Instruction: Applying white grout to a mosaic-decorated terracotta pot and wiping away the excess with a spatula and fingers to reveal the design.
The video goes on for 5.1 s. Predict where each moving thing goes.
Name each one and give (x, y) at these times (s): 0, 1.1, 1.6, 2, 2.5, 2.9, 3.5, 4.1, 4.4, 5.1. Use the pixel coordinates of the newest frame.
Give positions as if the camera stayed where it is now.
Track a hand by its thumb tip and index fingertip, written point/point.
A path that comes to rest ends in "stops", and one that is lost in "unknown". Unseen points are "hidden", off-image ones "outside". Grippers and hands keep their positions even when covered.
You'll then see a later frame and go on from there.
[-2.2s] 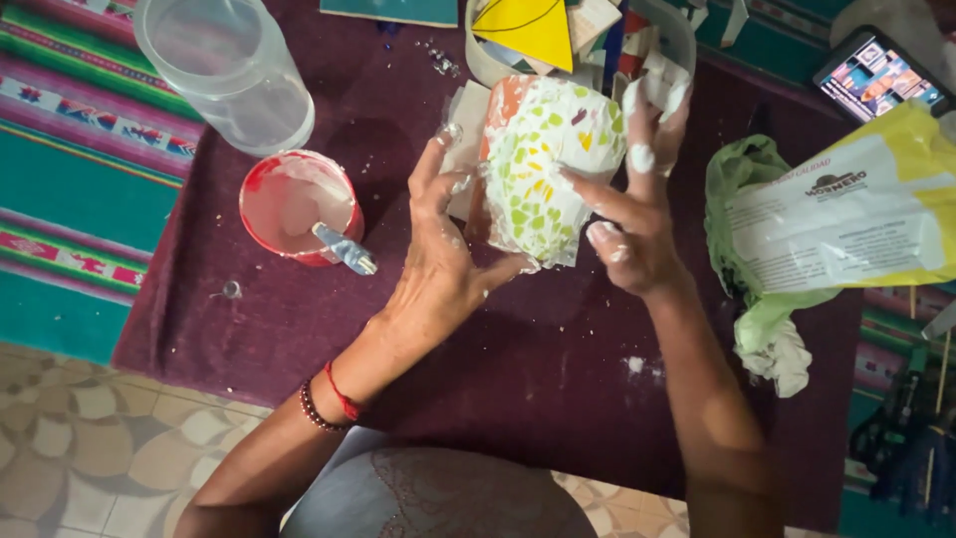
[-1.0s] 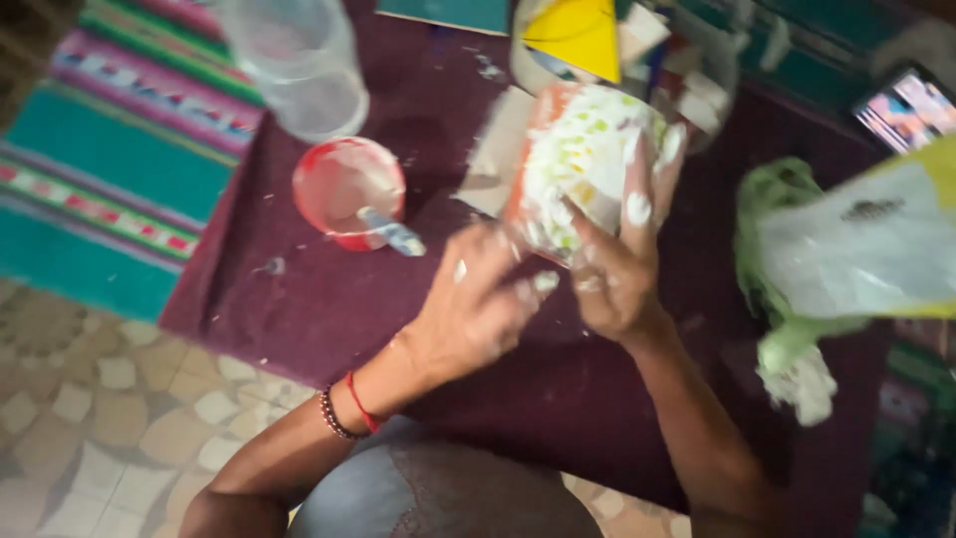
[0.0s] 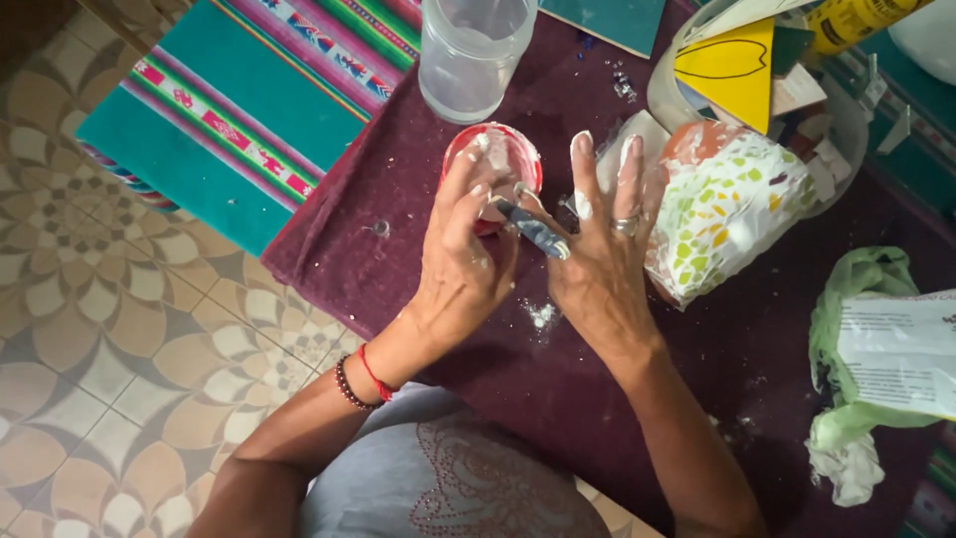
mosaic-decorated terracotta pot: (723, 206) (723, 206) (723, 206) (723, 206) (753, 227) (740, 217) (736, 202) (707, 190) stops
left hand: (505, 218)/(481, 188) (515, 224)/(484, 183) (507, 216)/(492, 174) (535, 233)/(528, 172) (692, 305)/(773, 253) (682, 283)/(725, 226) (693, 276)/(721, 234) (661, 259)/(681, 206) stops
right hand: (555, 220)/(516, 190) (546, 232)/(529, 168) (569, 258)/(560, 184) (600, 276)/(609, 205) (846, 281)/(900, 203) (814, 277)/(859, 215) (725, 289)/(718, 238) (803, 254)/(802, 182) (813, 245)/(819, 161) (781, 249)/(788, 198)

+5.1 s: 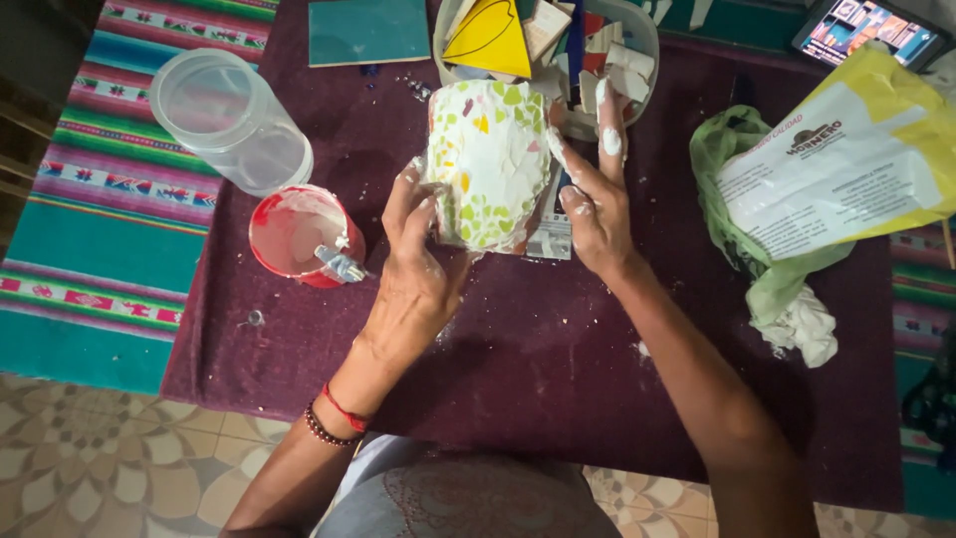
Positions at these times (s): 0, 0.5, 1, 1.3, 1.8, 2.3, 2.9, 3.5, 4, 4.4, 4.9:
mosaic-decorated terracotta pot: (487, 163) (483, 162) (482, 161) (485, 157) (510, 161) (522, 164) stops
left hand: (464, 244)/(431, 202) (466, 244)/(424, 205) (464, 240)/(418, 203) (465, 241)/(417, 206) (488, 242)/(438, 207) (485, 246)/(442, 210) (464, 251)/(468, 216) (458, 255)/(468, 226) stops
right hand: (569, 183)/(552, 136) (537, 231)/(525, 176) (523, 252)/(498, 212) (506, 282)/(482, 250) (531, 263)/(509, 226) (559, 146)/(529, 111) (524, 185)/(489, 166) (517, 140)/(492, 134) (477, 184)/(458, 159) (492, 194)/(478, 205) (479, 183)/(463, 166)

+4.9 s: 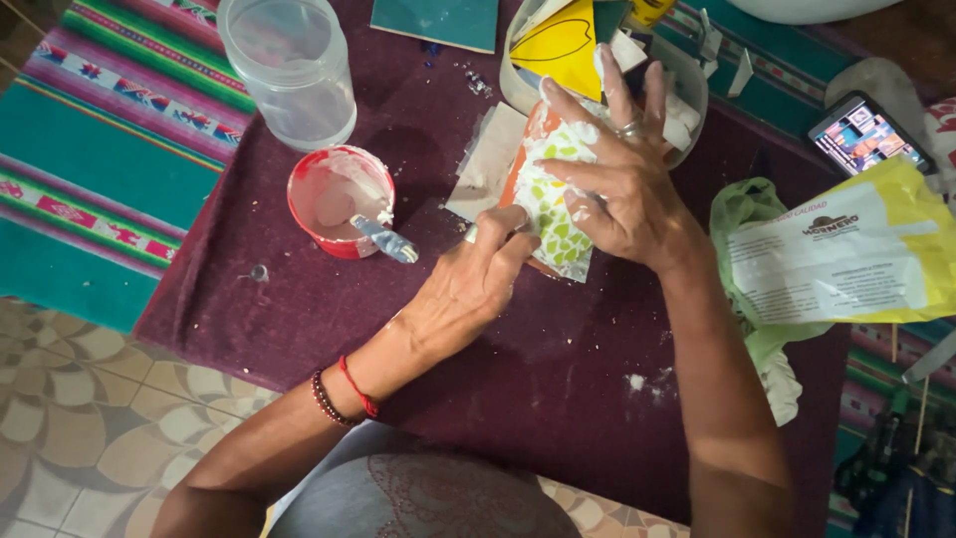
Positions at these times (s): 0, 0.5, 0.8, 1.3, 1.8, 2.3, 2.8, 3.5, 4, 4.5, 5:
right hand: (563, 194)/(534, 172) (558, 229)/(529, 210) (570, 250)/(538, 249) (651, 172)/(619, 131) (606, 173)/(573, 165) (666, 173)/(630, 141) (653, 145)/(626, 130) (621, 163)/(597, 163) (635, 166)/(597, 120) (583, 202)/(541, 178) (641, 188)/(606, 138)

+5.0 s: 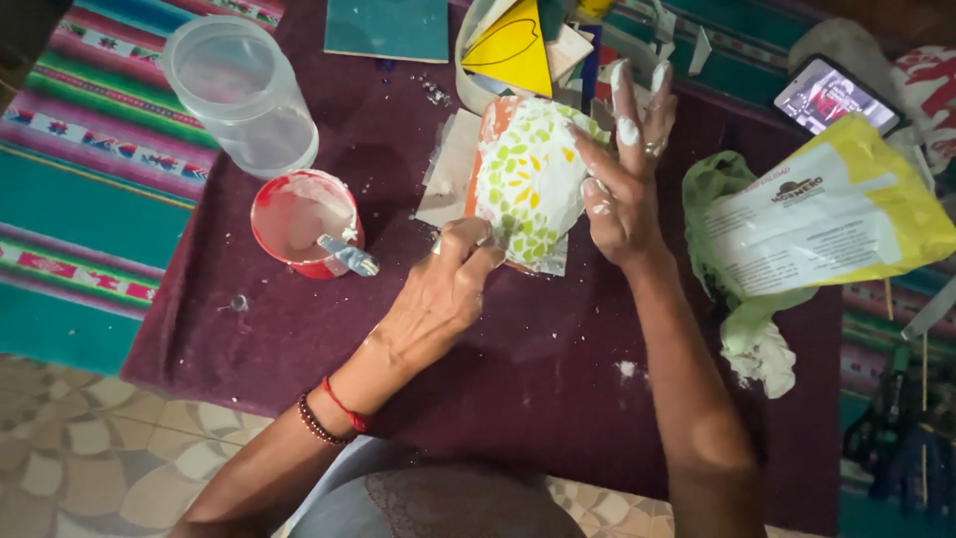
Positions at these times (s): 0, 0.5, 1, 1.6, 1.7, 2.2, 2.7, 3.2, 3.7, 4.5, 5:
mosaic-decorated terracotta pot: (532, 178) (536, 180) (537, 179) (528, 177) (532, 178) (532, 177) (538, 178) (539, 180) (536, 178) (504, 177) (504, 177)
left hand: (474, 268)/(493, 248) (466, 270)/(491, 247) (466, 267)/(487, 247) (444, 261)/(484, 239) (443, 258)/(483, 239) (454, 262)/(483, 242) (456, 261)/(483, 244) (456, 262)/(487, 245) (489, 267)/(491, 255) (347, 266)/(317, 218) (330, 255)/(315, 211)
right hand: (591, 179)/(554, 134) (564, 263)/(515, 237) (598, 187)/(588, 127) (600, 172)/(577, 142) (619, 162)/(575, 109) (576, 183)/(536, 161) (620, 182)/(574, 147) (607, 196)/(565, 144) (578, 227)/(540, 197) (371, 234)/(308, 202) (425, 235)/(306, 231)

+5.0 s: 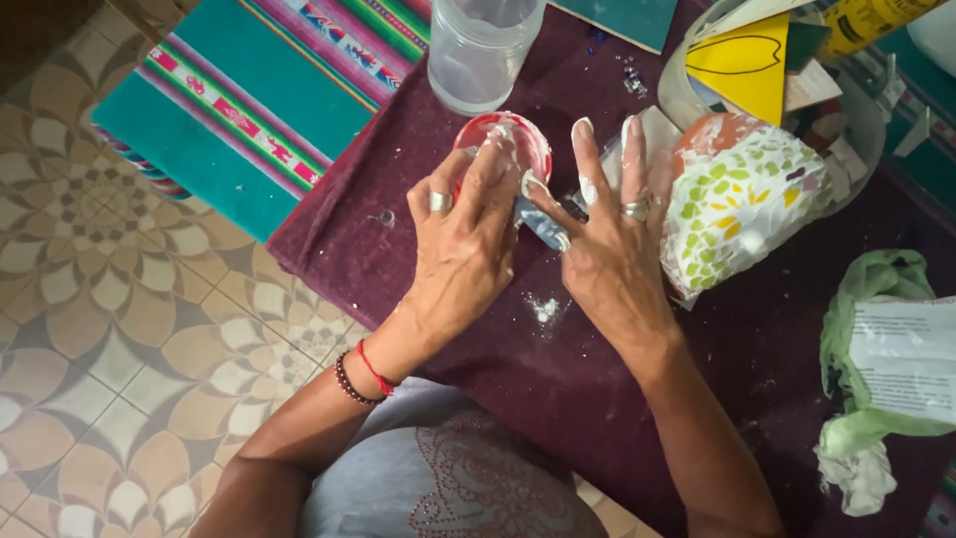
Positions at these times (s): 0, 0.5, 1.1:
right hand: (603, 223)/(526, 180) (580, 212)/(530, 184) (577, 193)/(548, 178)

